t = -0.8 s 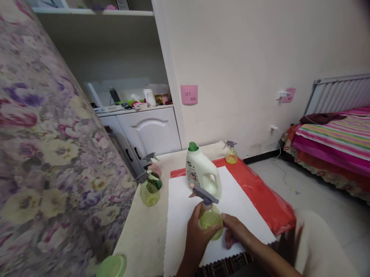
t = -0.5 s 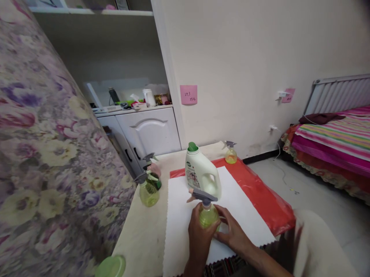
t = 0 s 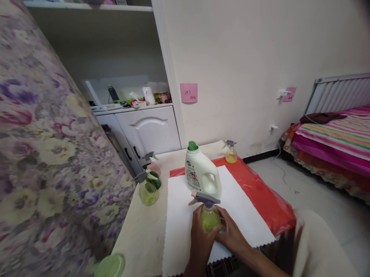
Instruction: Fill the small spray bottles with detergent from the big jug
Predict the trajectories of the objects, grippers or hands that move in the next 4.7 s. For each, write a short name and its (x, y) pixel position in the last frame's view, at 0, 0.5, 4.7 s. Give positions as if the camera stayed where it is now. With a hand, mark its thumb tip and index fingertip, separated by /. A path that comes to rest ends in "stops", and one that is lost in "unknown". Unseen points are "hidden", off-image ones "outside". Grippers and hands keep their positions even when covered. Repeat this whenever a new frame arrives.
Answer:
yellow spray bottle with grey trigger: (210, 215) (209, 216) (240, 158)
left hand: (215, 226)/(204, 205) (200, 220)/(198, 206) (201, 226)/(198, 208)
right hand: (212, 232)/(212, 207) (205, 230)/(210, 203) (249, 164)/(247, 165)

